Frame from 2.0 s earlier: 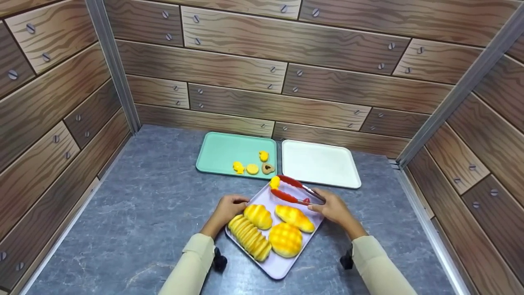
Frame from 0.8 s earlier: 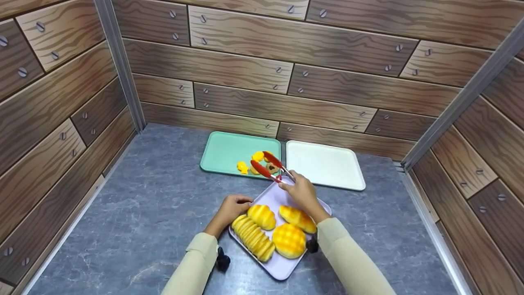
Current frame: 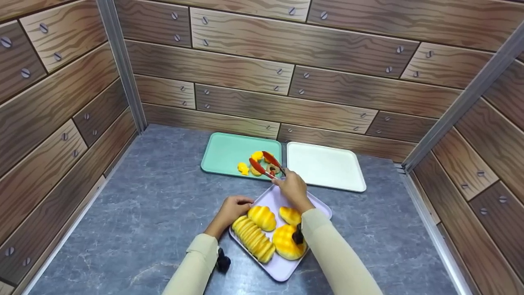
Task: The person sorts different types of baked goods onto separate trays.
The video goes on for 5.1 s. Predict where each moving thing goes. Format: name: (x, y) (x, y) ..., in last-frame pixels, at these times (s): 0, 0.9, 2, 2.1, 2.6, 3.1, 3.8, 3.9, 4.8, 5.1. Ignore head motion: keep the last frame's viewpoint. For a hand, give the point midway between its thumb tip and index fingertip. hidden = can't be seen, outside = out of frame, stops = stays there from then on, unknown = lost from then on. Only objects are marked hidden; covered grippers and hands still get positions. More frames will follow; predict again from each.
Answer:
red-tipped tongs: (272, 167) (274, 170) (314, 215) (320, 218) (332, 235) (328, 234) (327, 234) (327, 233) (344, 210) (355, 198)
long tapered croissant: (292, 216) (292, 216) (292, 216) (292, 216) (292, 216) (292, 216) (298, 219) (299, 218) (322, 188) (338, 175)
right hand: (286, 177) (289, 183) (331, 225) (336, 228) (350, 242) (347, 240) (346, 240) (347, 240) (360, 223) (367, 213)

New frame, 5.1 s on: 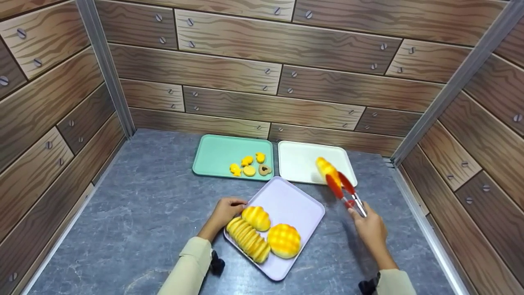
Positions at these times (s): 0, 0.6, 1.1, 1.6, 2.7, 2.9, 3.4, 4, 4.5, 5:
red-tipped tongs: (346, 193) (355, 186) (355, 185) (356, 187) (326, 226) (321, 235) (314, 248) (312, 249) (314, 247) (321, 236)
long tapered croissant: (329, 172) (343, 168) stops
round crosshatched bun: (284, 241) (284, 241) (284, 241) (284, 241) (284, 241) (284, 241) (284, 241) (284, 239) (286, 237) (296, 222)
right hand: (359, 208) (363, 202) (362, 202) (363, 202) (344, 236) (340, 242) (331, 251) (328, 253) (330, 252) (338, 244)

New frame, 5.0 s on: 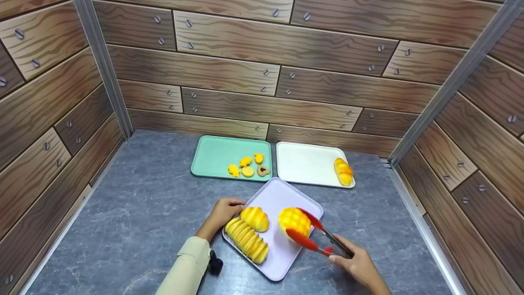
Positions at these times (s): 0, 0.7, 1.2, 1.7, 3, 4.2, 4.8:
red-tipped tongs: (319, 236) (326, 219) (334, 205) (335, 192) (330, 180) (326, 193) (308, 222)
round crosshatched bun: (295, 223) (306, 202) (317, 188) (325, 178) (323, 171) stops
right hand: (336, 244) (343, 229) (349, 217) (348, 207) (341, 195) (340, 206) (327, 230)

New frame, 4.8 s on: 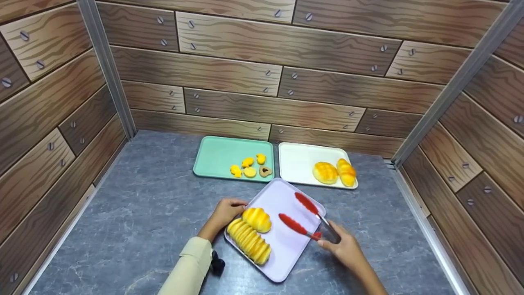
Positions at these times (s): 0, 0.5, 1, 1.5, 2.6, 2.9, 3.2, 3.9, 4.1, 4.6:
red-tipped tongs: (310, 223) (297, 233) (292, 233) (285, 231) (290, 224) (300, 213) (315, 206) (327, 192) (325, 191) (321, 182)
short striped bread roll: (257, 220) (257, 220) (257, 220) (257, 219) (265, 211) (277, 198) (296, 189) (312, 177) (311, 176) (310, 171)
right hand: (329, 231) (317, 239) (311, 240) (305, 237) (310, 231) (320, 223) (333, 218) (343, 204) (341, 202) (337, 195)

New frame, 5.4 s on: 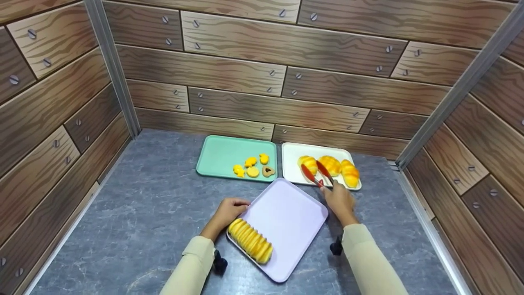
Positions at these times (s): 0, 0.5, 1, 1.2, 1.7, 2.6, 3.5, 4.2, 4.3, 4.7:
red-tipped tongs: (318, 175) (315, 170) (315, 173) (317, 172) (321, 185) (303, 227) (277, 252) (278, 254) (278, 254) (282, 251)
right hand: (333, 186) (329, 181) (329, 182) (332, 184) (336, 198) (322, 237) (298, 260) (298, 261) (298, 261) (303, 259)

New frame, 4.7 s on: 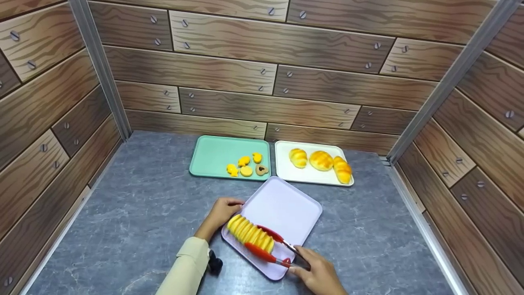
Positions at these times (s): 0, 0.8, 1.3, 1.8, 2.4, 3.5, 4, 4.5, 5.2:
red-tipped tongs: (278, 248) (304, 224) (315, 209) (315, 198) (307, 188) (304, 176) (303, 175) (310, 181) (328, 200)
long ridged bread loaf: (251, 234) (281, 205) (296, 191) (300, 182) (293, 175) (293, 165) stops
right hand: (298, 256) (321, 236) (331, 222) (335, 210) (325, 197) (320, 188) (321, 186) (326, 195) (341, 216)

